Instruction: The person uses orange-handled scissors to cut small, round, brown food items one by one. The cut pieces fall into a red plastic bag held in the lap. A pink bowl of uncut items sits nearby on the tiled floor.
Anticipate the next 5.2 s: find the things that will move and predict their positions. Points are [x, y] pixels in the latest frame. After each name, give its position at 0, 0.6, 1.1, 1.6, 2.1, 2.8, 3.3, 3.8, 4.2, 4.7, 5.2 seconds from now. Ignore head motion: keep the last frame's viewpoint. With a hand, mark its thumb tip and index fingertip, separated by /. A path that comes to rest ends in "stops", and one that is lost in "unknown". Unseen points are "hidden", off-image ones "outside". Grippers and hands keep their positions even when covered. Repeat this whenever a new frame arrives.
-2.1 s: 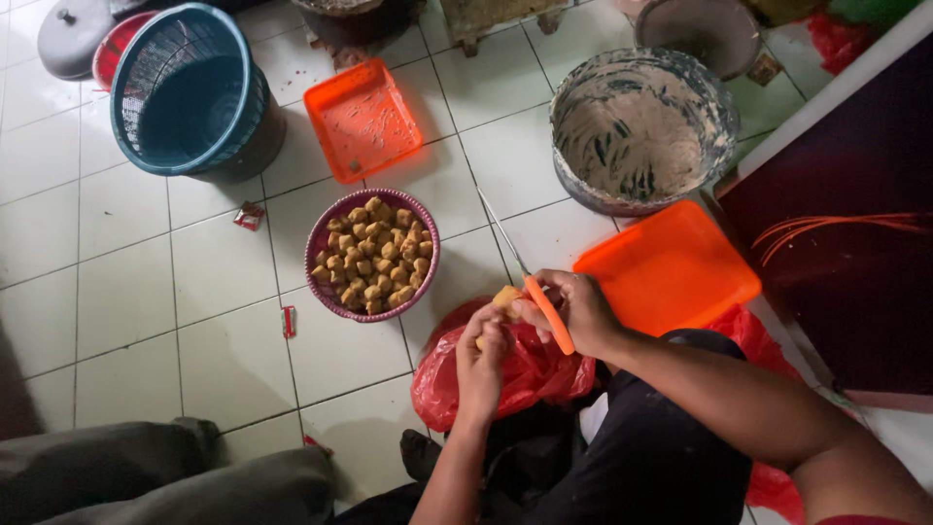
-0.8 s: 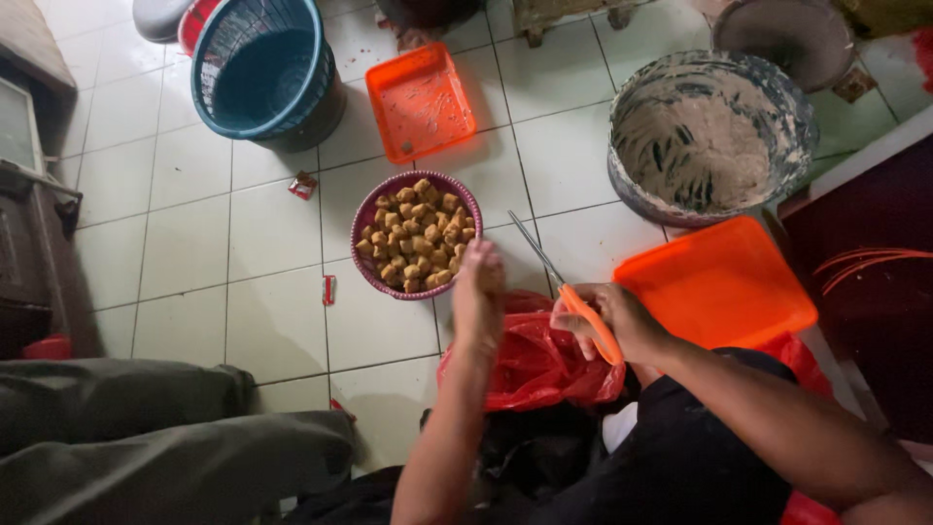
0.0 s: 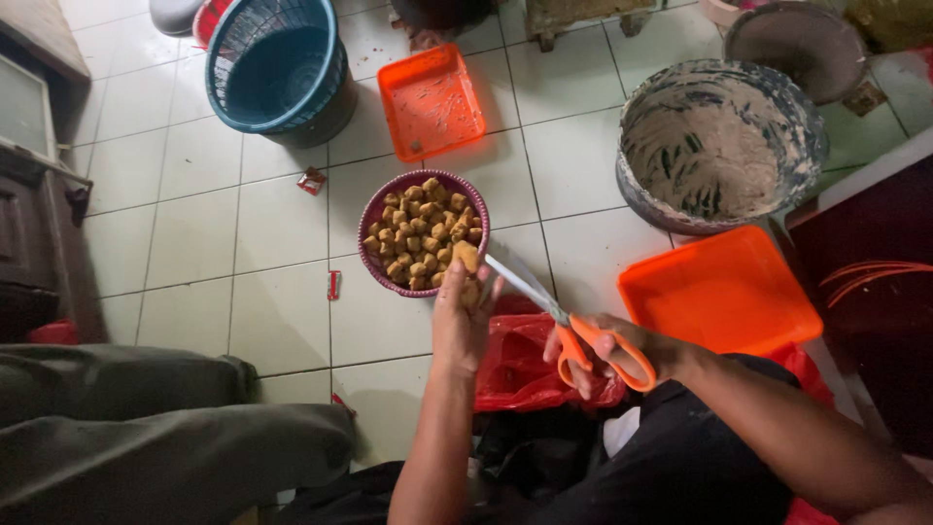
orange-handled scissors: [566, 322] [566, 325] [567, 301] [568, 311] [560, 340] [597, 300] [553, 331] [510, 340] [513, 339] [619, 271] [652, 283]
red plastic bag: [525, 362] [525, 362] [525, 362] [525, 362] [525, 362] [525, 362] [520, 362] [512, 386] [497, 399] [535, 360] [543, 378]
fried tofu puff: [465, 257] [503, 294] hidden hidden hidden hidden hidden hidden hidden hidden hidden
fried tofu puff: [469, 293] [486, 316] [497, 303] [508, 289] [462, 271] hidden hidden hidden hidden hidden hidden
left hand: [456, 268]/[469, 259] [509, 300]/[511, 299] [459, 262]/[462, 251] [496, 284]/[516, 275] [444, 281]/[470, 269] [489, 276]/[472, 261] [541, 378]/[528, 372] [519, 339]/[524, 345] [545, 388]/[551, 386] [514, 372]/[507, 370] [525, 410]/[521, 404]
right hand: [605, 335]/[552, 355] [575, 355]/[562, 353] [565, 331]/[559, 331] [565, 348]/[561, 339] [589, 382]/[555, 371] [583, 330]/[577, 324] [538, 339]/[552, 321] [507, 368]/[511, 350] [491, 380]/[509, 363] [614, 278]/[622, 274] [645, 306]/[652, 286]

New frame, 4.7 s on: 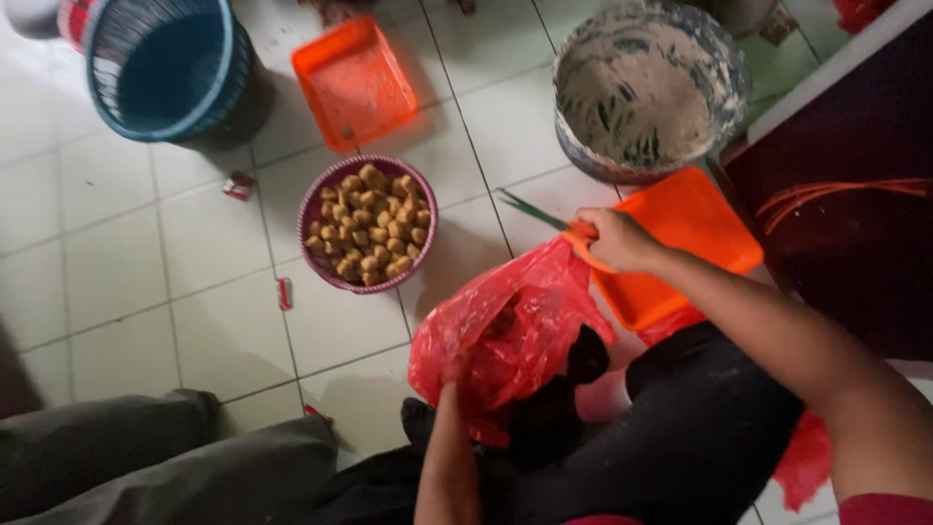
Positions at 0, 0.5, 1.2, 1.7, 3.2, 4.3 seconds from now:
orange-handled scissors: [571, 230] [603, 238] [548, 296] [552, 318] [600, 300] [578, 228]
red plastic bag: [503, 332] [514, 348] [509, 342] [509, 342] [487, 354] [518, 282]
fried tofu puff: hidden hidden [455, 264] [491, 284] hidden hidden
left hand: [486, 346]/[480, 345] [503, 380]/[498, 375] [459, 273]/[465, 258] [489, 288]/[499, 285] [511, 348]/[512, 349] [500, 317]/[503, 304]
right hand: [567, 238]/[574, 233] [600, 261]/[604, 240] [587, 309]/[534, 325] [592, 335]/[542, 343] [538, 334]/[570, 317] [576, 251]/[566, 234]

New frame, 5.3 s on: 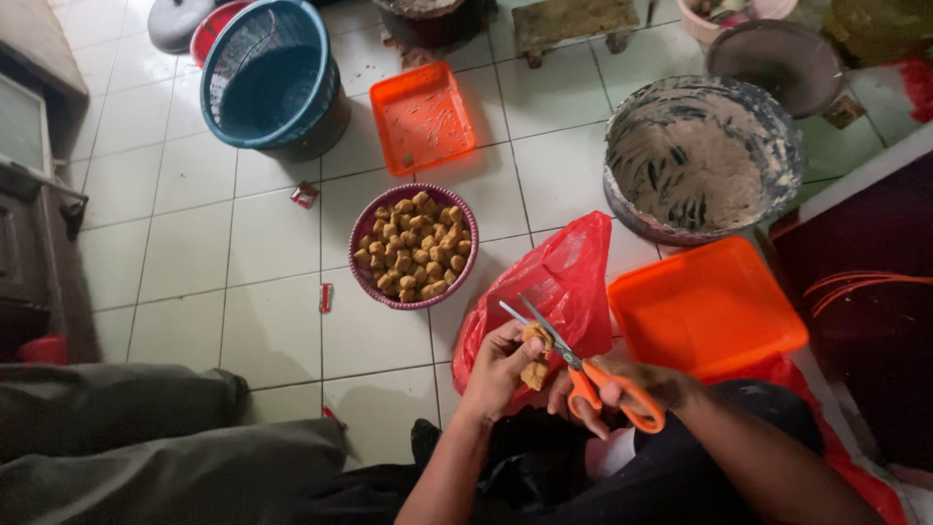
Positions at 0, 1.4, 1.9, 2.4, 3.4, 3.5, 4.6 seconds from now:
orange-handled scissors: [579, 366] [583, 371] [607, 325] [609, 315] [580, 364] [591, 333] [575, 367]
fried tofu puff: [534, 340] [517, 320] [470, 286] hidden hidden hidden hidden
fried tofu puff: [534, 375] hidden [488, 326] [577, 334] [538, 339] [515, 309] hidden
fried tofu puff: hidden hidden hidden [568, 375] hidden hidden [481, 293]
left hand: [531, 338]/[537, 334] [509, 320]/[515, 312] [475, 289]/[484, 288] [562, 329]/[580, 313] [539, 342]/[539, 336] [514, 314]/[517, 307] [476, 301]/[483, 292]
right hand: [603, 391]/[563, 410] [620, 406]/[572, 414] [596, 357]/[598, 366] [578, 340]/[585, 340] [598, 391]/[584, 401] [593, 368]/[592, 379] [612, 386]/[572, 413]

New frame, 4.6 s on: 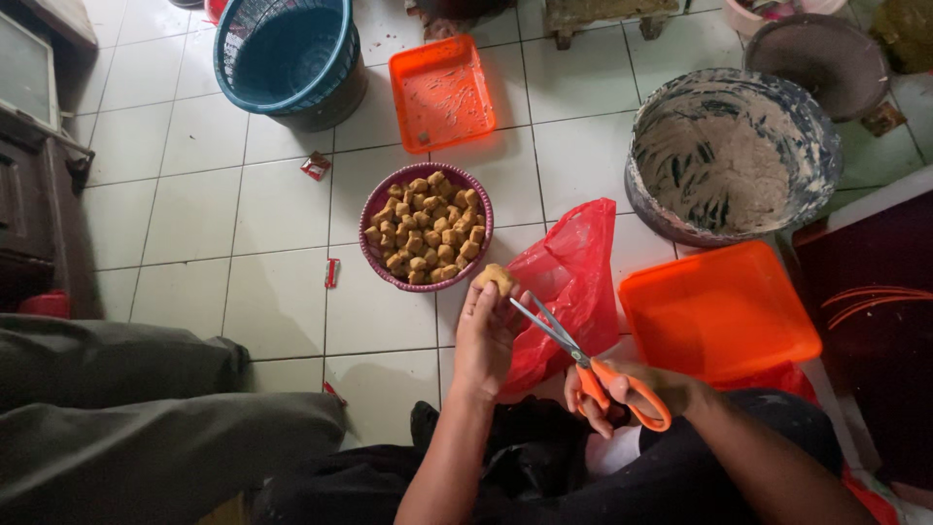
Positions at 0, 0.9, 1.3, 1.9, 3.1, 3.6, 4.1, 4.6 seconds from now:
orange-handled scissors: [586, 363] [638, 275] [583, 346] [540, 489] [678, 323] [668, 269] [612, 342] [596, 365]
red plastic bag: [554, 295] [545, 304] [536, 358] [483, 416] [527, 395] [551, 353] [593, 329] [593, 329]
left hand: [489, 288]/[496, 279] [550, 335]/[549, 325] [588, 424]/[593, 417] [560, 382]/[559, 376] [523, 387]/[520, 382] [538, 378]/[534, 372] [519, 290]/[515, 262] [519, 301]/[523, 281]
right hand: [625, 385]/[578, 408] [601, 282]/[624, 279] [564, 337]/[585, 340] outside/[506, 501] [636, 352]/[664, 350] [649, 285]/[661, 270] [630, 371]/[584, 368] [637, 393]/[576, 406]

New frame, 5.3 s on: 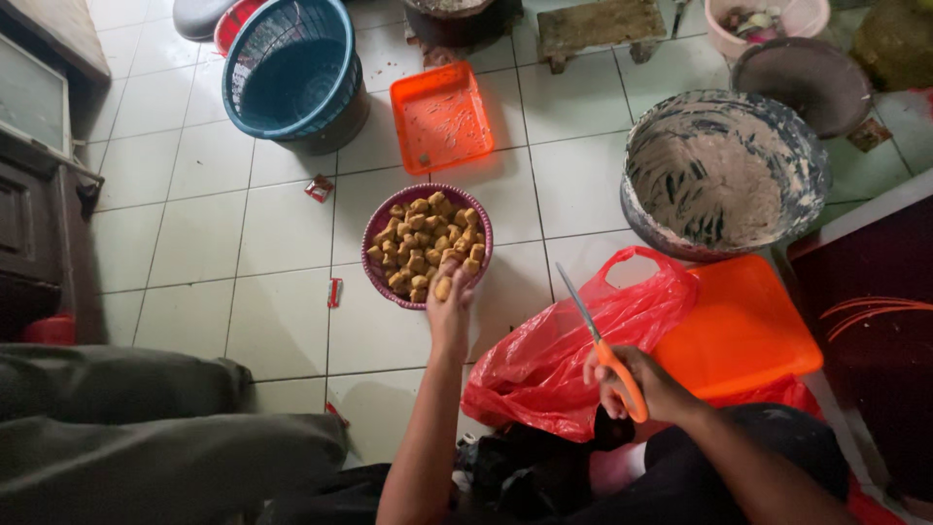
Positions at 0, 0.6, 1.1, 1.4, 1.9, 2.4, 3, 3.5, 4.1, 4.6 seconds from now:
orange-handled scissors: [602, 347] [584, 393] [584, 386] [580, 382] [588, 362] [694, 345] [550, 432] [555, 468] [628, 309] [637, 271]
red plastic bag: [576, 347] [576, 347] [576, 347] [576, 347] [576, 347] [575, 375] [476, 394] [508, 442] [544, 430] [552, 354]
fried tofu puff: [443, 287] [503, 313] [547, 346] [541, 342] [441, 258] hidden hidden hidden hidden hidden
left hand: [459, 275]/[454, 262] [483, 312]/[508, 296] [548, 356]/[552, 339] [527, 350]/[534, 331] [444, 278]/[433, 267] [564, 413]/[563, 414] [529, 375]/[529, 375] [565, 399]/[575, 401] [581, 387]/[602, 380] [510, 366]/[524, 361]
right hand: [601, 377]/[598, 380] [614, 426]/[568, 434] [582, 415]/[585, 423] [578, 403]/[580, 412] [590, 379]/[587, 382] [648, 319]/[685, 332] [522, 490]/[537, 443] outside/[548, 505] [583, 373]/[612, 347] [640, 286]/[640, 263]

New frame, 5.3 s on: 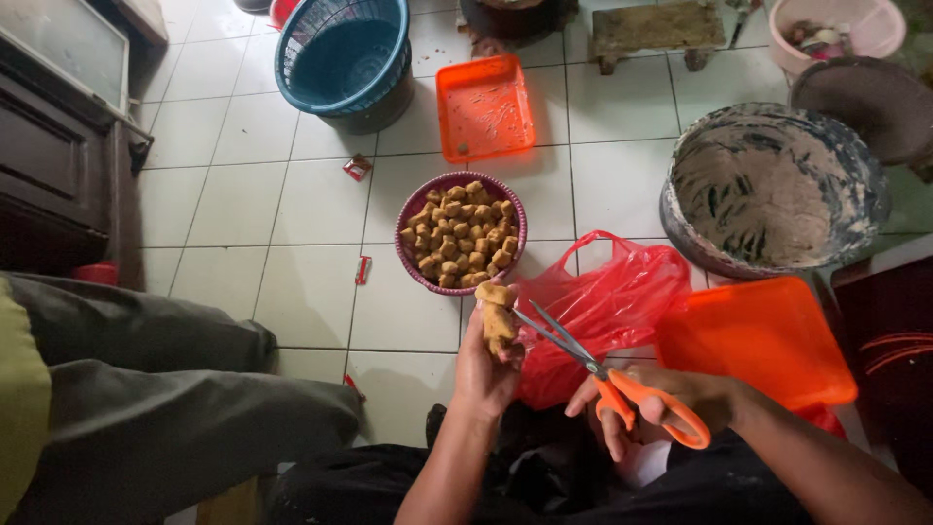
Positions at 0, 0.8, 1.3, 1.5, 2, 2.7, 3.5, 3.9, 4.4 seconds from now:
orange-handled scissors: [601, 375] [622, 327] [627, 326] [613, 362] [616, 365] [647, 293] [619, 354] [621, 336] [616, 362]
fried tofu puff: [494, 295] [503, 271] hidden hidden hidden hidden hidden hidden hidden
fried tofu puff: [499, 324] [545, 322] [573, 321] [509, 292] [566, 335] hidden hidden hidden hidden
fried tofu puff: hidden hidden hidden [515, 320] [553, 319] [605, 319] [549, 302] [518, 276] hidden
left hand: [482, 300]/[510, 284] [496, 273]/[513, 262] [562, 318]/[578, 319] [495, 296]/[517, 289] [565, 334]/[567, 333] [600, 317]/[605, 314] [552, 314]/[558, 322] [515, 274]/[515, 259] [528, 299]/[528, 264]
right hand: [652, 405]/[574, 411] [612, 362]/[619, 370] [616, 360]/[610, 360] [657, 388]/[605, 408] [639, 403]/[626, 413] [618, 320]/[616, 318] [626, 387]/[625, 396] [627, 375]/[621, 378] [660, 383]/[611, 412]

